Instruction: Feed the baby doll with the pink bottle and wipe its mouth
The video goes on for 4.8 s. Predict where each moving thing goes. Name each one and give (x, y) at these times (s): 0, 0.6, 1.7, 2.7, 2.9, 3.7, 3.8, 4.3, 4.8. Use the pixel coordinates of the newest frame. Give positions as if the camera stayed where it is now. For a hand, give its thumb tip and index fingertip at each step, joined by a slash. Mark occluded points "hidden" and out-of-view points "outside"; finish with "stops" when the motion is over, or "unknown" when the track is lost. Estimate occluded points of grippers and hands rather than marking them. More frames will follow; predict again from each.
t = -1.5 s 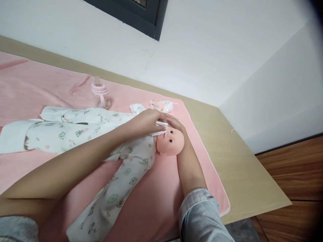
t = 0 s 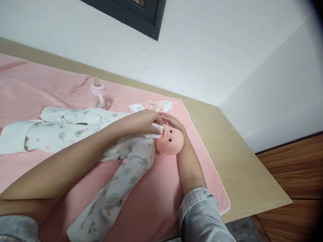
folded white tissue: (155, 131) (155, 128) (159, 128) (159, 128) (157, 122) (147, 109) (151, 106) (167, 114) (161, 104)
left hand: (158, 132)/(157, 133) (158, 128)/(156, 130) (163, 129)/(161, 130) (163, 127)/(162, 128) (159, 121)/(163, 116) (150, 115)/(150, 97) (149, 111)/(146, 93) (117, 70)/(113, 75) (104, 62)/(102, 71)
right hand: (161, 116)/(158, 113) (161, 117)/(159, 114) (160, 117)/(158, 115) (160, 117)/(159, 115) (161, 115)/(159, 113) (154, 109)/(147, 108) (159, 105)/(154, 104) (171, 112)/(167, 108) (162, 113)/(165, 104)

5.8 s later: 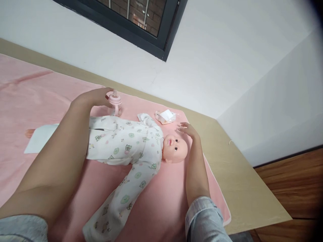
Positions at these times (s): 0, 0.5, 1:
pink baby bottle: (115, 104) (116, 99) (118, 95)

